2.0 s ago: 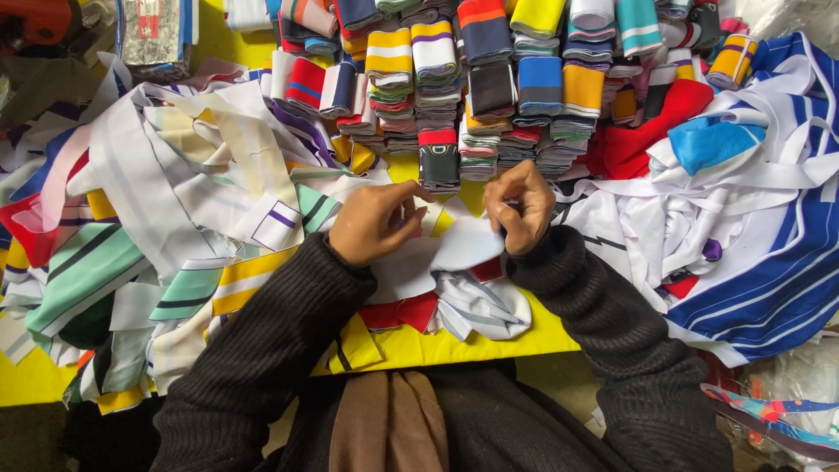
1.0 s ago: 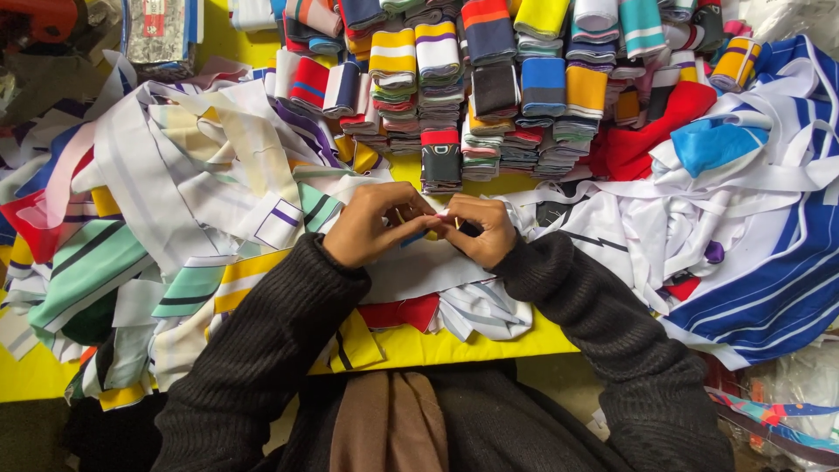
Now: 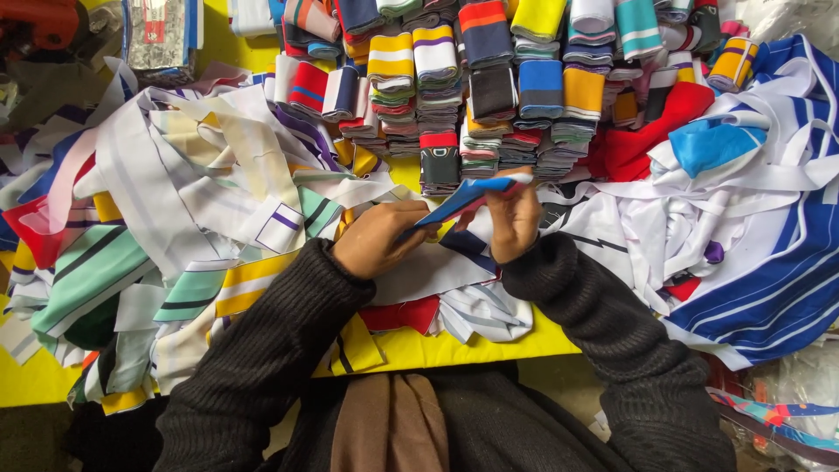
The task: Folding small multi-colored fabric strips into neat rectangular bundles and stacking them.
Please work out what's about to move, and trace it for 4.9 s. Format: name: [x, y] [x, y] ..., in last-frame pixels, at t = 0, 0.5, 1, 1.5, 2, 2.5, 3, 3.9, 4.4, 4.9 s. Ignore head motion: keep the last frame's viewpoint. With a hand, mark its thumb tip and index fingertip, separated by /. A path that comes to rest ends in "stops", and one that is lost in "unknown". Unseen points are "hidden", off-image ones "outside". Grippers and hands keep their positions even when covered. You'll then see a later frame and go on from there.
blue fabric strip with pink edge: [459, 201] [453, 209] [440, 227] [474, 189] [476, 205] [463, 220] [460, 205] [450, 223] [430, 210] [431, 212]
left hand: [433, 229]/[428, 239] [429, 228]/[429, 232] [425, 233]/[424, 235] [414, 221]/[411, 219] [447, 219]/[441, 194] [434, 219]/[434, 212] [424, 210]/[430, 189] [437, 228]/[431, 223] [415, 203]/[410, 191] [404, 195]/[400, 188]
right hand: [474, 190]/[478, 186] [481, 195]/[476, 202] [432, 226]/[427, 215] [505, 173]/[500, 179] [469, 191]/[470, 196] [435, 226]/[441, 218] [451, 211]/[469, 177] [425, 234]/[431, 198] [452, 208]/[451, 205] [461, 202]/[464, 204]

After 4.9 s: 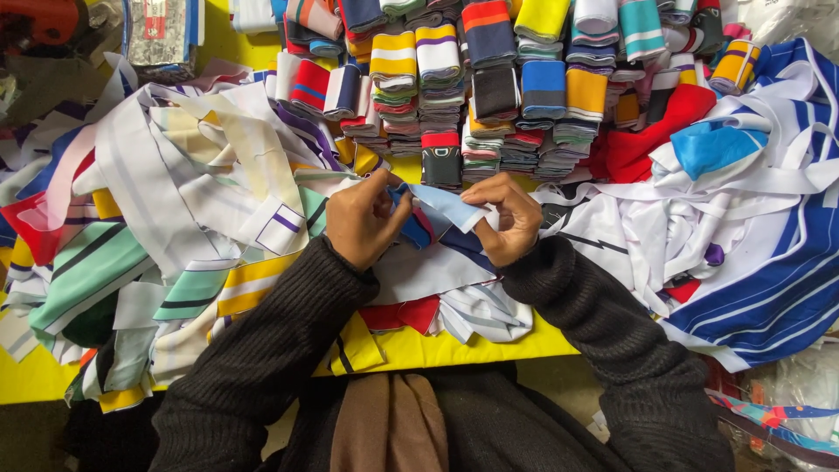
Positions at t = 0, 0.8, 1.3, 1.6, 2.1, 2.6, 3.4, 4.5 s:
blue fabric strip with pink edge: [433, 212] [435, 223] [422, 210] [426, 203] [422, 201] [420, 198] [418, 205] [430, 205]
left hand: [406, 195]/[402, 188] [435, 246]/[470, 251] [407, 176]/[438, 180] [405, 191]/[419, 203] [424, 197]/[429, 187] [421, 202]/[424, 183] [419, 206]/[424, 190] [437, 215]/[441, 191]
right hand: [463, 202]/[466, 204] [450, 223]/[465, 220] [433, 236]/[429, 234] [438, 218]/[440, 206] [444, 212]/[454, 186] [441, 211]/[452, 193] [444, 225]/[432, 214] [448, 207]/[444, 197]

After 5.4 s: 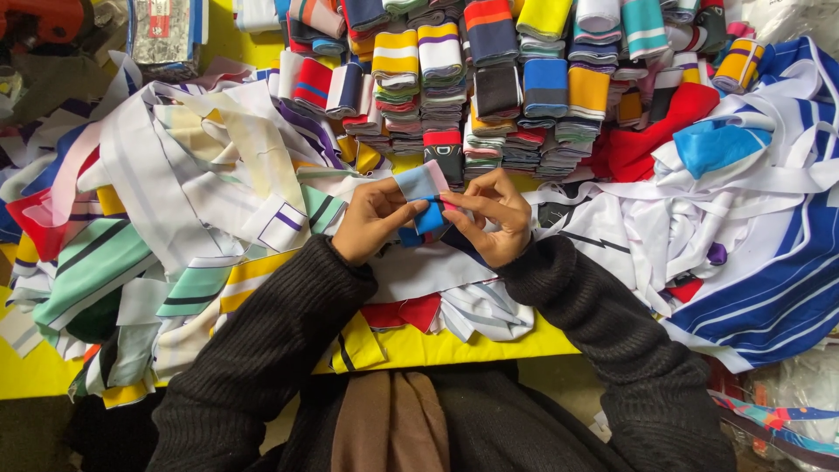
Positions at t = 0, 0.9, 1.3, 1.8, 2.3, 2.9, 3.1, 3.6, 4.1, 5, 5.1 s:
left hand: [420, 206]/[423, 182] [416, 204]/[421, 185] [400, 194]/[411, 184] [433, 213]/[439, 189] [428, 201]/[434, 179] [413, 193]/[423, 181] [406, 195]/[417, 186] [434, 209]/[447, 188] [419, 191]/[422, 163] [426, 197]/[428, 171] [427, 198]/[431, 172]
right hand: [447, 207]/[444, 194] [445, 220]/[435, 214] [447, 218]/[438, 211] [453, 204]/[448, 192] [441, 213]/[442, 189] [445, 219]/[435, 213] [436, 228]/[425, 223] [460, 200]/[452, 192] [439, 221]/[486, 152] [448, 213]/[448, 186] [448, 215]/[442, 200]

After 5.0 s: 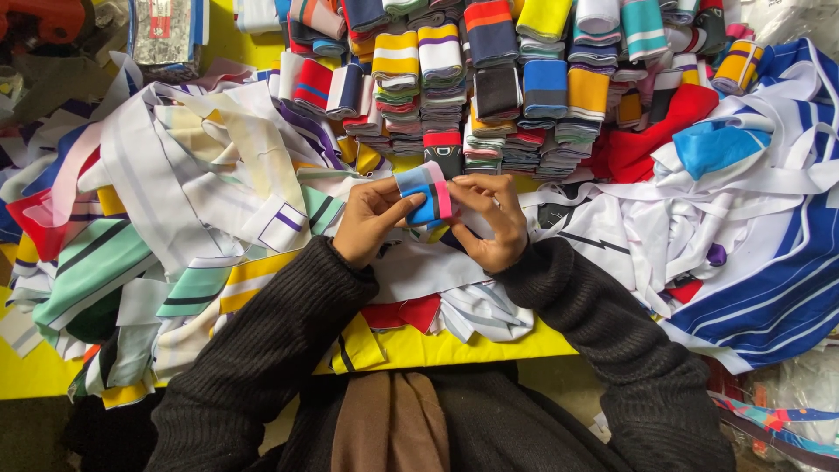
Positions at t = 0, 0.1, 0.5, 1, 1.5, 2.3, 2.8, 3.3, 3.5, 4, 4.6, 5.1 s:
blue fabric strip with pink edge: [423, 195] [424, 196] [418, 203] [422, 202] [429, 199] [423, 195] [418, 202] [419, 203] [422, 202] [423, 194] [415, 186] [412, 182]
left hand: [425, 196]/[428, 170] [427, 197]/[430, 171] [405, 194]/[413, 183] [403, 195]/[413, 186] [427, 205]/[434, 186] [424, 195]/[428, 177] [406, 189]/[419, 183] [399, 187]/[413, 180] [402, 190]/[415, 180] [426, 206]/[429, 175] [426, 194]/[422, 162] [426, 189]/[420, 155]
right hand: [447, 212]/[448, 185] [448, 214]/[442, 199] [440, 229]/[429, 222] [448, 211]/[439, 202] [449, 208]/[449, 185] [441, 212]/[440, 186] [438, 228]/[429, 221] [449, 228]/[437, 222] [447, 213]/[436, 204] [437, 217]/[441, 196] [436, 220]/[442, 185] [438, 217]/[441, 185]

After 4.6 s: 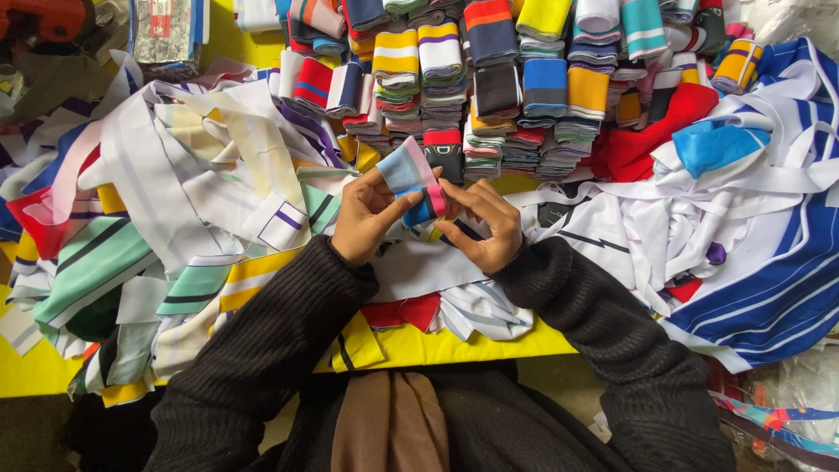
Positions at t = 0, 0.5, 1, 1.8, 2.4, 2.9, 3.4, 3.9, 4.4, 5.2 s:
blue fabric strip with pink edge: [416, 185] [413, 181] [419, 190] [433, 193] [420, 188] [422, 192] [423, 195] [414, 208] [428, 201] [417, 187]
left hand: [426, 193]/[423, 161] [427, 188]/[421, 155] [429, 198]/[427, 167] [445, 226]/[443, 180] [421, 189]/[426, 164] [424, 197]/[428, 171] [428, 202]/[432, 174] [413, 177]/[435, 174] [432, 217]/[439, 197] [434, 210]/[426, 161]
right hand: [436, 219]/[443, 184] [439, 217]/[442, 184] [451, 208]/[442, 208] [460, 196]/[453, 188] [420, 245]/[444, 169] [444, 213]/[437, 204] [443, 218]/[434, 209] [441, 243]/[426, 235] [448, 209]/[449, 204] [450, 208]/[443, 181]

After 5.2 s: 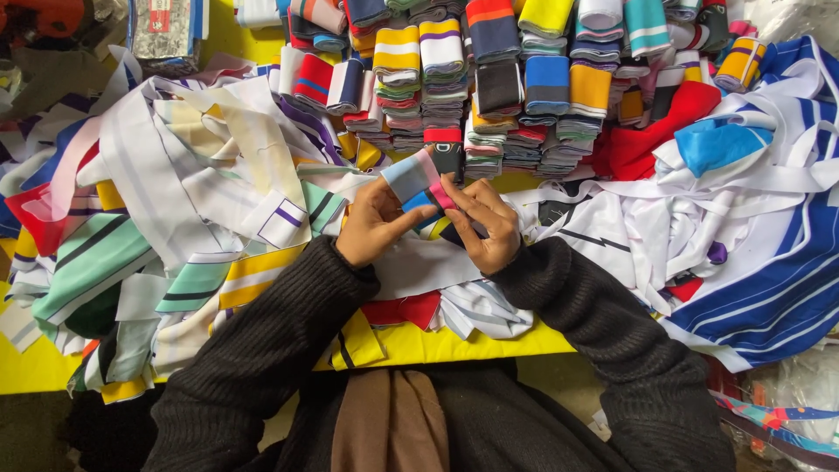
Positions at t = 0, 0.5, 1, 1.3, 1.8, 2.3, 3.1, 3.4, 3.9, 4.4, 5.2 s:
blue fabric strip with pink edge: [418, 185] [417, 187] [419, 201] [430, 197] [421, 185] [420, 189] [436, 197] [441, 203] [437, 214] [446, 208] [445, 214]
left hand: [435, 208]/[428, 159] [431, 196]/[428, 157] [414, 187]/[425, 173] [407, 194]/[424, 187] [409, 193]/[411, 175] [429, 195]/[429, 165] [416, 204]/[428, 180] [418, 202]/[437, 182] [443, 221]/[448, 208] [452, 231]/[452, 209] [447, 226]/[448, 178]
right hand: [451, 207]/[444, 179] [445, 212]/[448, 177] [448, 226]/[437, 218] [459, 204]/[446, 187] [440, 222]/[480, 156] [436, 222]/[452, 176] [459, 208]/[451, 199] [461, 202]/[466, 192] [454, 215]/[468, 189] [459, 207]/[465, 189] [460, 207]/[464, 180]

